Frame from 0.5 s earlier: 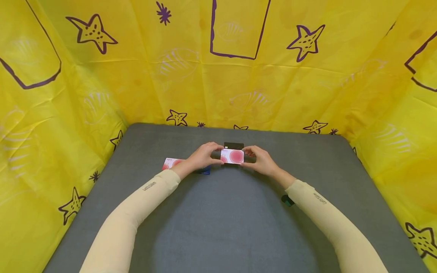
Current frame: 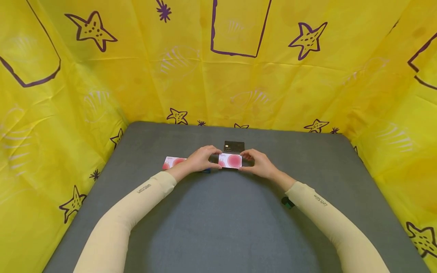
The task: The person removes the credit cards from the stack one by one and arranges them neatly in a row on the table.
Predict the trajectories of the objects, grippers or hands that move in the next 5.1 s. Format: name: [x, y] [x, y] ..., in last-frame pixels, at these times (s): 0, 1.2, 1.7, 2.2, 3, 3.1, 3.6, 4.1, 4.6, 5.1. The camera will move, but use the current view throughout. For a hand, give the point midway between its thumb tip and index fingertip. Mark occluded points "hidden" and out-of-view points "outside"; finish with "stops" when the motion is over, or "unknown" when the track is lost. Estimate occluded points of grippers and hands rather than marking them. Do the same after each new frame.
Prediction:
white and red card: [230, 161] [224, 167] stops
left hand: [219, 161] [214, 168] [214, 168] [213, 168] [213, 169] [213, 169] [214, 167] [216, 165] [219, 157] [223, 149]
right hand: [237, 164] [231, 169] [231, 170] [231, 170] [231, 170] [231, 170] [231, 169] [232, 168] [234, 161] [237, 152]

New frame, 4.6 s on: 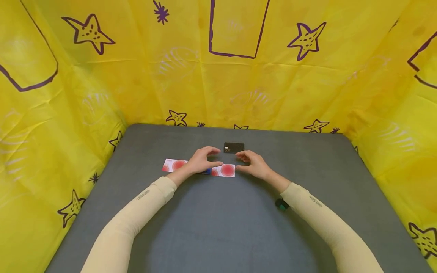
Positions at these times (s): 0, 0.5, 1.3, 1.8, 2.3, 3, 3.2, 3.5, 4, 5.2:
left hand: [219, 159] [222, 151] [225, 147] stops
right hand: [234, 163] [237, 154] [241, 147] stops

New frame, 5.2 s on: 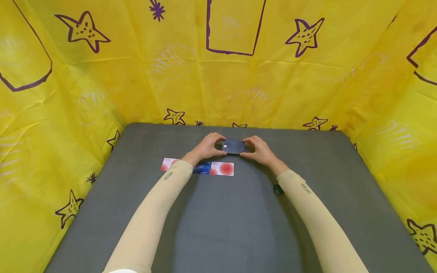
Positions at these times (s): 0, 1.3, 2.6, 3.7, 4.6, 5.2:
black chip card: [234, 147] [242, 159] [246, 169] stops
left hand: [224, 147] [232, 160] [237, 170] [236, 170] [236, 168] [233, 164]
right hand: [239, 149] [249, 161] [254, 171] [254, 172] [252, 168] [250, 164]

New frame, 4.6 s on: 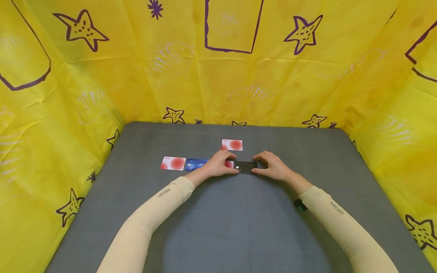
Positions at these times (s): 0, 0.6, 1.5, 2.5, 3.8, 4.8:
left hand: [235, 166] [232, 162] [225, 154] [221, 145] stops
right hand: [251, 166] [249, 162] [243, 155] [242, 147] [238, 145] [238, 146]

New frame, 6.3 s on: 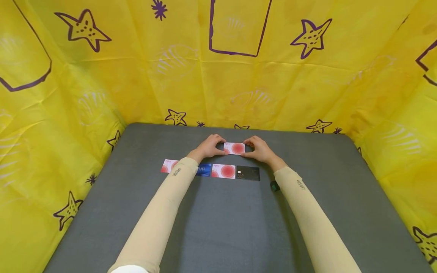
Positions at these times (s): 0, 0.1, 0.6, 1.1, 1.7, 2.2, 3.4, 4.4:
white and red card: [234, 149] [234, 148] [234, 147] [234, 146] [236, 148] [239, 150] [253, 160] [267, 169]
left hand: [224, 148] [224, 148] [224, 147] [224, 146] [225, 148] [228, 151] [242, 161] [257, 169]
right hand: [241, 150] [240, 150] [240, 149] [241, 148] [243, 150] [247, 153] [261, 164] [276, 172]

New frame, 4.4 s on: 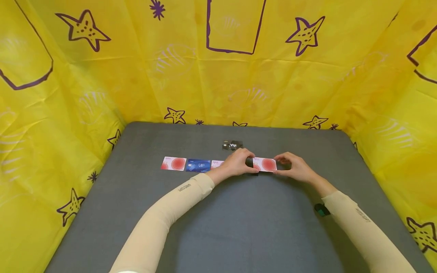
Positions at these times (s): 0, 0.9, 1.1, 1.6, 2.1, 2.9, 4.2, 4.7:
left hand: [254, 165] [261, 171] [260, 171] [261, 170] [260, 171] [260, 171] [240, 158] [232, 155]
right hand: [273, 168] [279, 172] [279, 172] [279, 173] [279, 173] [278, 172] [264, 161] [256, 155]

